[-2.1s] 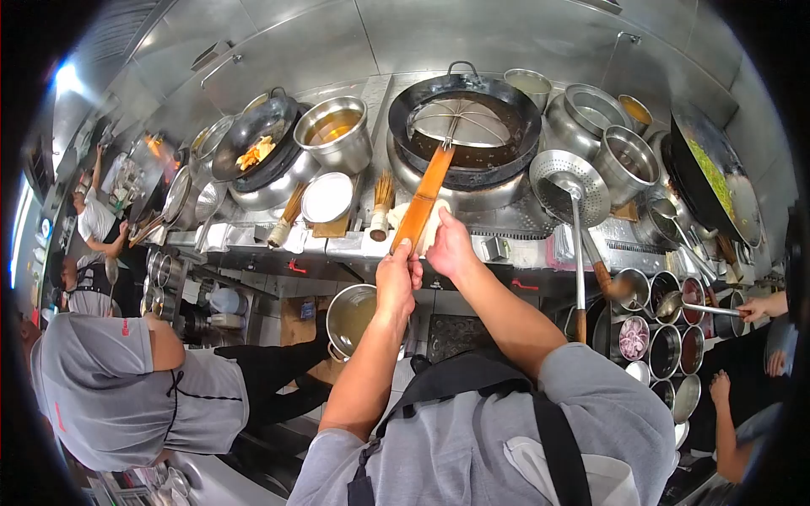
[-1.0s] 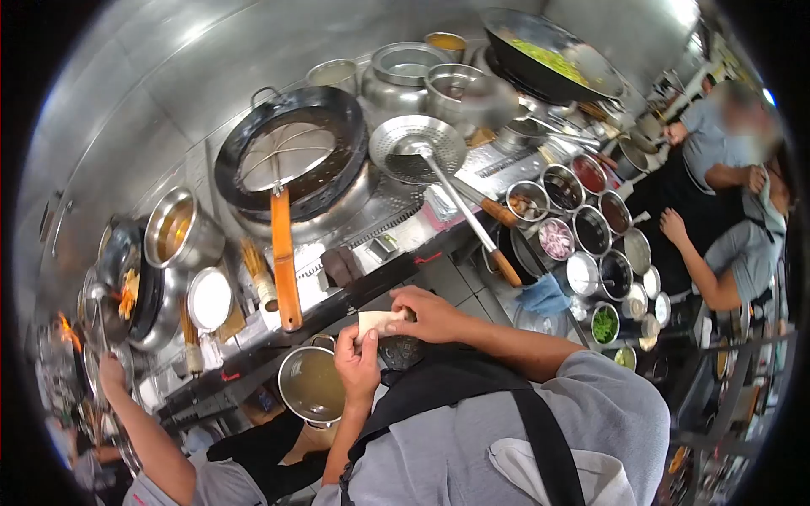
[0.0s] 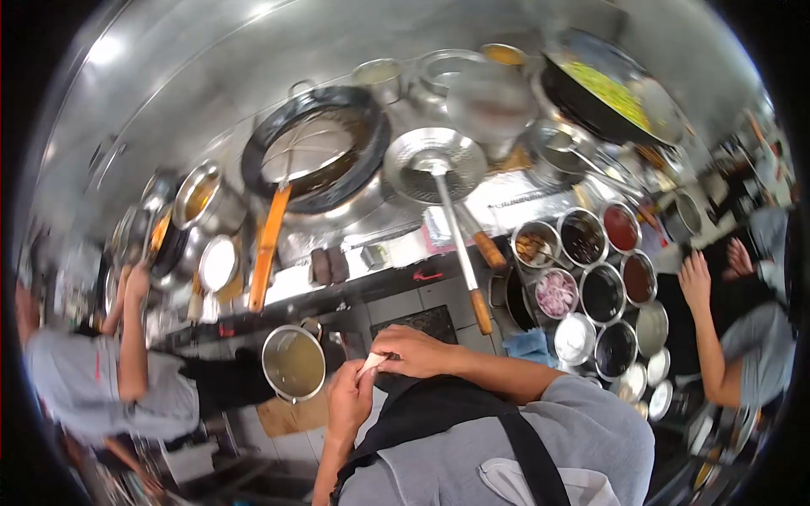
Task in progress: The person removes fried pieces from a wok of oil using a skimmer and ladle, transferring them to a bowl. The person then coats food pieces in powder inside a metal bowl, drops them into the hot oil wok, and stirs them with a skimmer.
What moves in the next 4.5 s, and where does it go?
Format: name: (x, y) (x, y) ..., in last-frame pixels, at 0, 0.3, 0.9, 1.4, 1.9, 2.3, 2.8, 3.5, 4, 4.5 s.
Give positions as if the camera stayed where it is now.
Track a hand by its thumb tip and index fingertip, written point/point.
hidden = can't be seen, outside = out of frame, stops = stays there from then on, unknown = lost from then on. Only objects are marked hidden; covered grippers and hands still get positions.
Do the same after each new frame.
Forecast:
beige folded cloth: (371, 364) (348, 392) (344, 411) (302, 463) outside outside outside outside hidden hidden
left hand: (370, 370)/(365, 366) (350, 400)/(345, 397) (323, 416)/(320, 413) (285, 471)/(284, 468) outside outside outside (395, 428)/(398, 429) (385, 414)/(384, 419) (359, 408)/(361, 401)
right hand: (380, 366)/(377, 356) (373, 389)/(366, 376) (355, 399)/(355, 395) (390, 395)/(393, 394) (386, 402)/(389, 402) (405, 385)/(409, 381) (409, 378)/(417, 375) (458, 371)/(462, 370) (491, 381)/(492, 383) (464, 395)/(468, 393)

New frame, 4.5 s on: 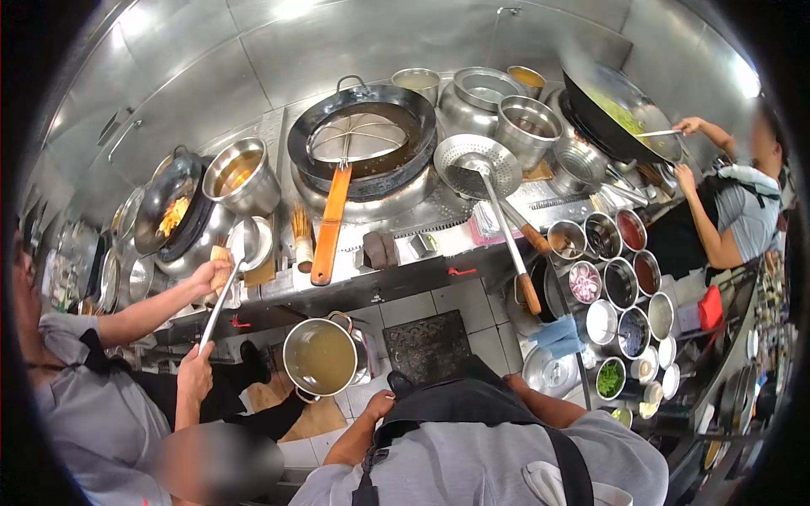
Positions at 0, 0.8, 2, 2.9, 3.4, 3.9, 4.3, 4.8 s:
left hand: (396, 401)/(395, 395) (365, 409)/(367, 409) (422, 379)/(420, 375) (413, 382)/(410, 380) (381, 402)/(383, 406) (369, 401)/(368, 403) (402, 402)/(400, 400) (359, 242)/(339, 220)
right hand: (497, 385)/(499, 384) (477, 371)/(480, 373) (511, 349)/(509, 345) (507, 337)/(505, 340) (473, 348)/(473, 349) (476, 369)/(478, 368) (488, 369)/(489, 369) (498, 366)/(500, 366)

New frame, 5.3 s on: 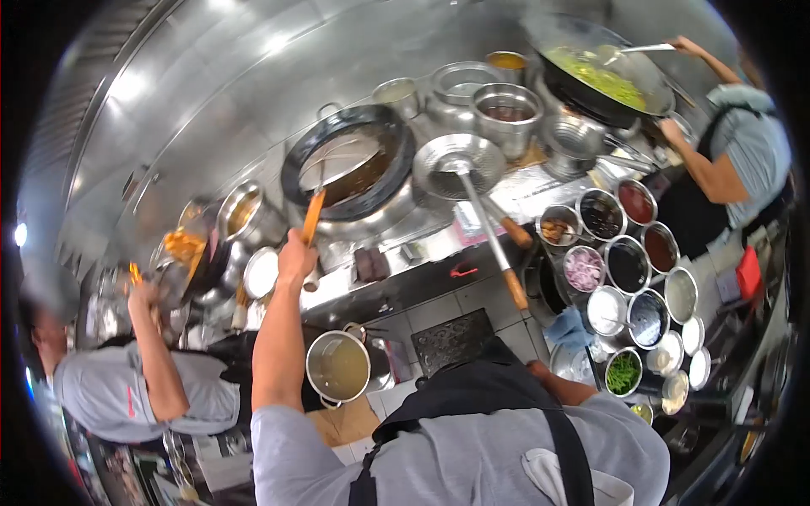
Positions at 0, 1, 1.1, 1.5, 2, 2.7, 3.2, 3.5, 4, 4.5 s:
wire mesh skimmer with wooden handle: (320, 191) (309, 173) (317, 179) (320, 196) (319, 199) (308, 171) (317, 158) (313, 175) (321, 176) (331, 168)
long steel ladle with wooden grip: (482, 221) (482, 221) (482, 221) (482, 221) (482, 221) (481, 218) (483, 220) (455, 168) (385, 158) (375, 182)
left hand: (310, 248)/(299, 234) (302, 233)/(301, 224) (305, 238)/(299, 224) (302, 260)/(294, 245) (301, 265)/(291, 246) (317, 217)/(316, 214) (331, 203)/(329, 201) (325, 205)/(329, 205) (335, 194)/(335, 192) (332, 185)/(337, 183)
right hand: (518, 374)/(521, 374) (520, 370)/(524, 367) (518, 370)/(520, 366) (511, 367)/(515, 365) (509, 360)/(511, 356) (500, 280)/(500, 281) (498, 283)/(500, 270) (464, 241)/(471, 234) (380, 202)/(389, 197) (367, 233)/(378, 221)

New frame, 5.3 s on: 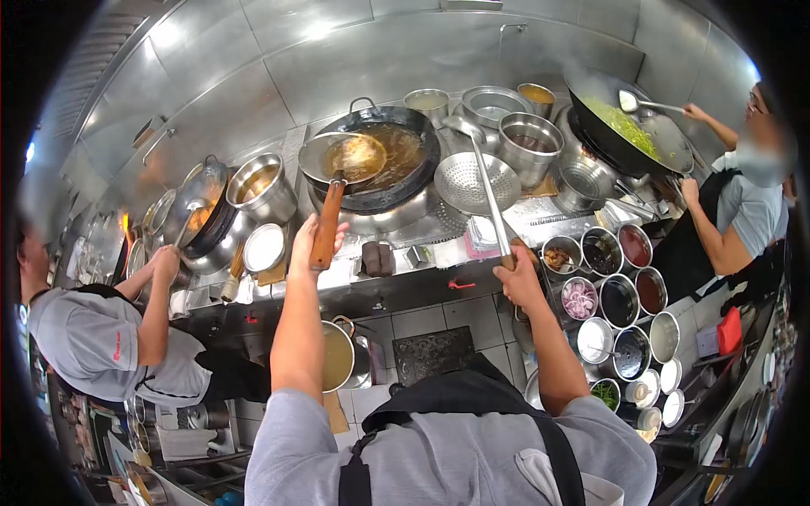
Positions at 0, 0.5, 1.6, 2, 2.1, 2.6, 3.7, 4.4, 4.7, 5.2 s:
long steel ladle with wooden grip: (489, 192) (498, 239) stops
left hand: (315, 213)/(335, 214) (425, 398)/(416, 406) (377, 456)/(378, 455) (386, 451)/(389, 451) (386, 449)/(390, 450) (374, 461)/(378, 461) (386, 459)/(390, 459) stops
right hand: (496, 269)/(504, 253) (517, 286)/(511, 286) (484, 400)/(486, 396) (479, 405)/(484, 402) stops

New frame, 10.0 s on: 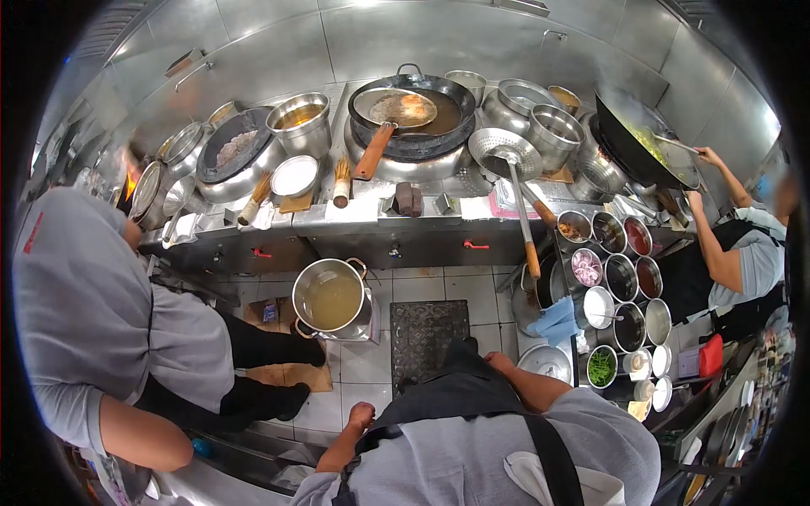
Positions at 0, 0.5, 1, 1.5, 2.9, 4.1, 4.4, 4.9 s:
left hand: (373, 408)/(376, 409) (379, 408)/(382, 407) (381, 410)/(383, 413) (378, 409)/(381, 411) (379, 407)/(381, 407) (412, 331)/(408, 340) (358, 207)/(375, 212) (403, 114)/(414, 123)
right hand: (477, 366)/(481, 362) (476, 364)/(481, 362) (476, 363)/(481, 361) (477, 363)/(481, 362) (483, 366)/(486, 364) (517, 347)/(518, 346) (531, 341)/(529, 345) (517, 349)/(512, 354)

